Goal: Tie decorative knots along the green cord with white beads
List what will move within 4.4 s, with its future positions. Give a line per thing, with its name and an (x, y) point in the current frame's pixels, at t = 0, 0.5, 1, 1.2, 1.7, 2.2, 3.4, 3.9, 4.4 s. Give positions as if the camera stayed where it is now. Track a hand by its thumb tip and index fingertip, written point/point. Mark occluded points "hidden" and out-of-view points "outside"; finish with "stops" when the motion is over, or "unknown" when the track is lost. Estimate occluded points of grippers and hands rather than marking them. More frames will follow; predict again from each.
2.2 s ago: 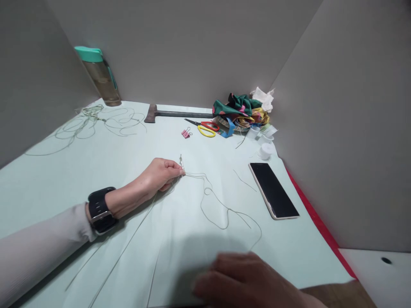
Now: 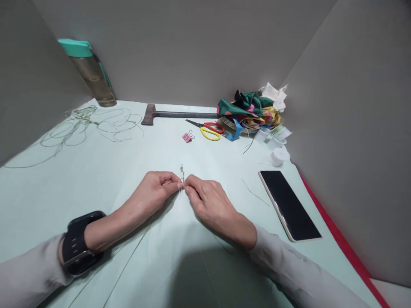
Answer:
green cord with white beads: (182, 184) (183, 184) (183, 184) (183, 184) (185, 186) (187, 185) (188, 189) stops
left hand: (186, 180)/(180, 190) (186, 182)/(181, 189) (184, 182)/(179, 189) (185, 183)/(181, 189) (182, 184)/(179, 190) (169, 202)/(181, 184) (157, 230)/(146, 243) (195, 259)/(196, 270) (194, 238)/(192, 246)
right hand: (187, 187)/(185, 194) (186, 186)/(184, 193) (184, 185)/(184, 194) (185, 184)/(186, 192) (195, 194)/(193, 195) (202, 200)/(202, 205) (211, 202)/(217, 212) (203, 211)/(214, 220) (196, 221)/(207, 227)

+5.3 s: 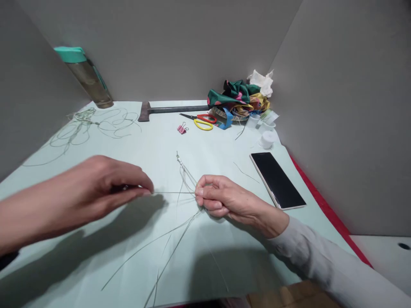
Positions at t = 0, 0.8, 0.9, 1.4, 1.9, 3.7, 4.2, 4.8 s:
left hand: (149, 189)/(148, 195) (182, 187)/(184, 188) (181, 187)/(182, 190) (182, 192)/(179, 209) (179, 195)/(181, 209) (175, 191)/(173, 210) (173, 188)/(178, 197) (164, 191)/(170, 190)
right hand: (194, 193)/(203, 194) (179, 188)/(190, 196) (178, 186)/(189, 197) (183, 188)/(189, 190) (223, 191)/(231, 205) (177, 192)/(182, 199) (185, 189)/(185, 203) (184, 190)/(183, 198)

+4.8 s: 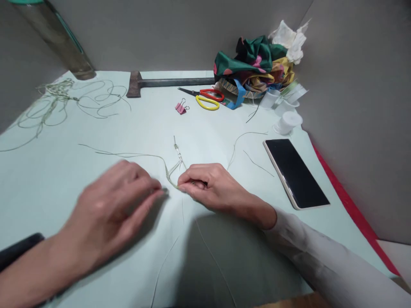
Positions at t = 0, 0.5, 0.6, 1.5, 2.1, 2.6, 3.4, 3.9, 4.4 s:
left hand: (157, 189)/(164, 187) (169, 207)/(175, 212) (173, 211)/(177, 210) (165, 233)/(176, 236) (164, 216)/(160, 233) (174, 235)/(171, 229) (149, 96)/(162, 97) (176, 184)/(179, 178) (169, 183)/(181, 177)
right hand: (183, 185)/(181, 194) (182, 183)/(179, 191) (182, 183)/(179, 191) (183, 182)/(183, 189) (182, 182)/(182, 189) (178, 184)/(172, 191) (180, 183)/(176, 191) stops

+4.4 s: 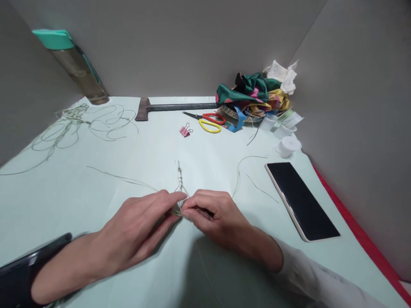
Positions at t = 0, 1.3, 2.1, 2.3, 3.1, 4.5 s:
left hand: (173, 213)/(185, 206) (175, 204)/(170, 227) (179, 208)/(177, 221) (186, 216)/(181, 221) (64, 223)/(64, 279) (161, 167)/(152, 179)
right hand: (184, 208)/(182, 220) (184, 210)/(182, 222) (184, 210)/(183, 219) (184, 210)/(184, 221) (184, 214)/(184, 225) (195, 216)/(199, 227)

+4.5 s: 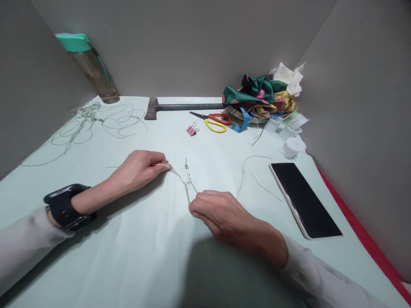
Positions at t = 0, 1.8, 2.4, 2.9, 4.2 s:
right hand: (201, 210)/(205, 219) (193, 211)/(194, 221) (190, 210)/(187, 219) (191, 212)/(187, 216) (208, 173)/(205, 178)

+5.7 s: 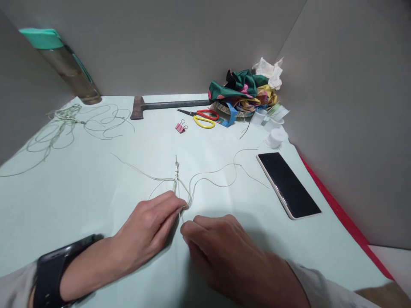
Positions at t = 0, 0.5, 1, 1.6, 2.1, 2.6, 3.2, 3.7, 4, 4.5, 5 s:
left hand: (176, 208)/(187, 216) (179, 202)/(178, 223) (179, 197)/(173, 220) (181, 196)/(178, 216) (180, 195)/(181, 207) (181, 196)/(178, 211) (181, 200)/(177, 216) (181, 197)/(183, 208) (177, 195)/(181, 190) (177, 200)/(174, 211) (176, 206)/(173, 217)
right hand: (205, 246)/(205, 252) (187, 152)/(185, 156) (183, 203)/(181, 209) (189, 193)/(183, 210) (184, 189)/(181, 195) (184, 201)/(185, 206) (195, 205)/(192, 215) (195, 189)/(202, 199) (203, 177)/(205, 186) (202, 154)/(202, 159) (196, 156)/(199, 150)

